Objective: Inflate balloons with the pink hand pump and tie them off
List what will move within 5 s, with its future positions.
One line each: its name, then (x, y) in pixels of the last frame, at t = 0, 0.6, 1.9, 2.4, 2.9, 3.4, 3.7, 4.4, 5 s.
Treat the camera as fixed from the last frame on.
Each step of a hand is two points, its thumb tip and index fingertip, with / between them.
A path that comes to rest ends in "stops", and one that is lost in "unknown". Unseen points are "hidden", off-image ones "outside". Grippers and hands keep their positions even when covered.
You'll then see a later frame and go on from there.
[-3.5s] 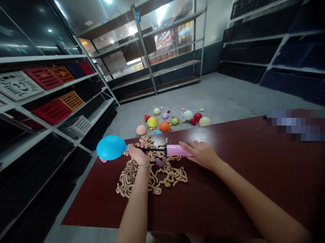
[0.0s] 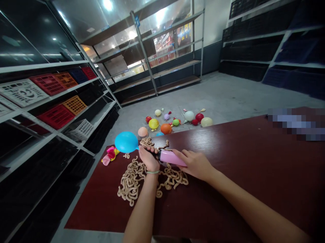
blue balloon: (126, 142) (117, 150) (118, 149) (122, 148) (122, 141) (118, 150) (112, 150) (115, 144) (123, 137)
pink hand pump: (171, 157) (171, 157) (176, 157) (180, 158) (172, 160) (171, 161) (178, 159) (175, 158) (171, 157)
left hand: (141, 144)/(144, 148) (134, 147)/(136, 150) (135, 145)/(137, 148) (138, 144)/(141, 148) (143, 145)/(147, 149) (138, 147)/(143, 151) (135, 146)/(138, 150) (137, 145)/(139, 148) (143, 143)/(146, 147)
right hand: (180, 165)/(173, 151) (182, 164)/(174, 150) (188, 164)/(181, 149) (192, 168)/(181, 152) (182, 169)/(174, 152) (179, 169)/(173, 153) (190, 169)/(181, 152) (186, 167)/(177, 150) (180, 166)/(171, 150)

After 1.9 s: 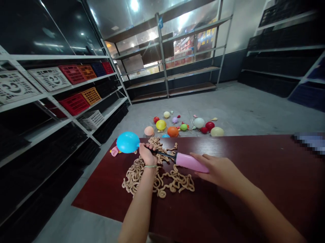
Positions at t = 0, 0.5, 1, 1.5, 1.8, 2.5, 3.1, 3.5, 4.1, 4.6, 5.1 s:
blue balloon: (128, 142) (133, 142) (134, 136) (129, 143) (124, 143) (127, 138) (135, 132) (115, 147) (121, 141) (133, 129) (124, 137)
pink hand pump: (185, 161) (189, 163) (180, 162) (179, 163) (187, 163) (183, 162) (179, 160) (187, 160) (188, 162) (178, 163) (184, 163)
left hand: (144, 141)/(146, 145) (148, 141)/(151, 146) (152, 143)/(156, 148) (148, 144)/(152, 149) (145, 143)/(148, 147) (147, 142)/(149, 145) (153, 141)/(156, 146) (140, 142)/(142, 146) (141, 141)/(144, 145) (152, 142)/(156, 147) (148, 140)/(152, 145)
right hand: (197, 170)/(190, 154) (200, 175)/(191, 157) (190, 174)/(182, 155) (187, 173)/(182, 156) (199, 175)/(190, 157) (194, 173)/(186, 154) (187, 170)/(180, 153) (199, 170)/(191, 152) (201, 174)/(192, 155) (185, 174)/(179, 154) (192, 175)/(185, 155)

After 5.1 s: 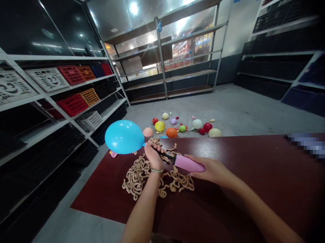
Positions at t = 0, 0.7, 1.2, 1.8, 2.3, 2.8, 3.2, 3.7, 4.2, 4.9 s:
blue balloon: (124, 137) (117, 141) (125, 137) (131, 131) (125, 135) (125, 144) (132, 131) (101, 129) (129, 124) (157, 122)
pink hand pump: (183, 163) (184, 162) (196, 167) (188, 166) (179, 164) (198, 169) (180, 162) (184, 153) (175, 156) (174, 157)
left hand: (148, 140)/(152, 145) (145, 142)/(147, 147) (146, 142)/(149, 146) (148, 143)/(151, 146) (150, 144)/(153, 148) (147, 141)/(151, 146) (152, 144)/(156, 148) (130, 139)/(134, 141) (149, 142)/(154, 149) (161, 151)/(163, 161)
right hand: (192, 174)/(184, 155) (192, 174)/(185, 154) (210, 177)/(196, 160) (196, 177)/(185, 158) (186, 175)/(180, 156) (211, 179)/(196, 161) (185, 172)/(180, 154) (193, 162)/(186, 148) (185, 162)/(179, 151) (186, 162)/(181, 155)

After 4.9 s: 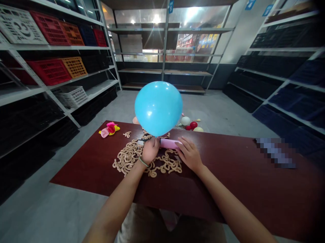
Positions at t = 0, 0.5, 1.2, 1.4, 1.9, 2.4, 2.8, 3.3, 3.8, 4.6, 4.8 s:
blue balloon: (158, 109) (166, 114) (180, 109) (181, 108) (179, 119) (180, 123) (183, 125) (180, 124) (183, 125) (170, 118) (174, 115)
short piece of beige cord: hidden hidden hidden hidden hidden (178, 161) (185, 146) (191, 127) (171, 107) (158, 129) (160, 126)
left hand: (157, 137)/(158, 146) (160, 139)/(159, 147) (159, 134)/(159, 142) (160, 136)/(161, 140) (158, 135)/(157, 138) (162, 138)/(160, 142) (161, 138)/(160, 141) (161, 137)/(160, 140) (160, 138)/(160, 140) (155, 133)/(156, 135) (155, 130)/(156, 132)
right hand: (178, 150)/(175, 143) (164, 136)/(150, 134) (170, 132)/(158, 131) (170, 132)/(158, 130) (175, 152)/(164, 150) (178, 166)/(177, 167) (191, 136)/(193, 136) (195, 115)/(193, 112) (166, 87)/(171, 87) unknown

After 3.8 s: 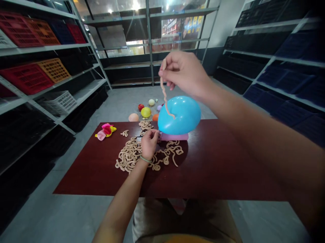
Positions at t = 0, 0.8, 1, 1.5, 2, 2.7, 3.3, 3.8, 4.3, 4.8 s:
blue balloon: (179, 115) (165, 110) (169, 106) (176, 95) (185, 106) (181, 106) (175, 114) (182, 114) (181, 114) (194, 116)
short piece of beige cord: (165, 98) (155, 122) (157, 119) (169, 119) (172, 121) (172, 114) (174, 115) (178, 116) (178, 115) (184, 119)
left hand: (158, 131)/(159, 133) (153, 128)/(154, 129) (153, 124)/(154, 127) (164, 115)/(163, 119) (165, 119)/(164, 123) (167, 114)/(166, 116) (166, 119)/(172, 114) (178, 122)/(178, 123) (175, 117)/(174, 124) (186, 128)/(183, 133)

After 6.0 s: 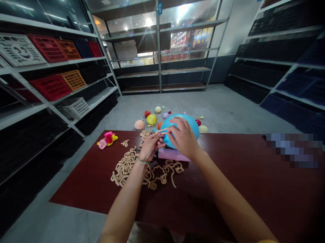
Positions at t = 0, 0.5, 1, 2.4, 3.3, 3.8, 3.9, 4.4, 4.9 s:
blue balloon: (180, 131) (175, 129) (181, 130) (176, 131) (175, 131) (177, 130) (175, 130) stops
short piece of beige cord: (162, 132) (159, 133) (163, 136) (159, 139) (162, 139) (161, 138) (161, 137) (160, 136) (159, 135)
left hand: (162, 133)/(164, 136) (164, 137)/(164, 138) (169, 140)/(167, 140) (162, 138)/(160, 138) (165, 138)/(163, 138) (165, 137)/(163, 139) (164, 136)/(163, 139) (160, 134)/(160, 135) (160, 133)/(160, 135)
right hand: (169, 132)/(167, 132) (170, 134)/(164, 130) (169, 136)/(168, 138) (164, 138)/(164, 138) (168, 137)/(166, 138) (168, 137)/(168, 137) (169, 136)/(169, 137) (170, 135)/(167, 132) (168, 132)/(167, 135)

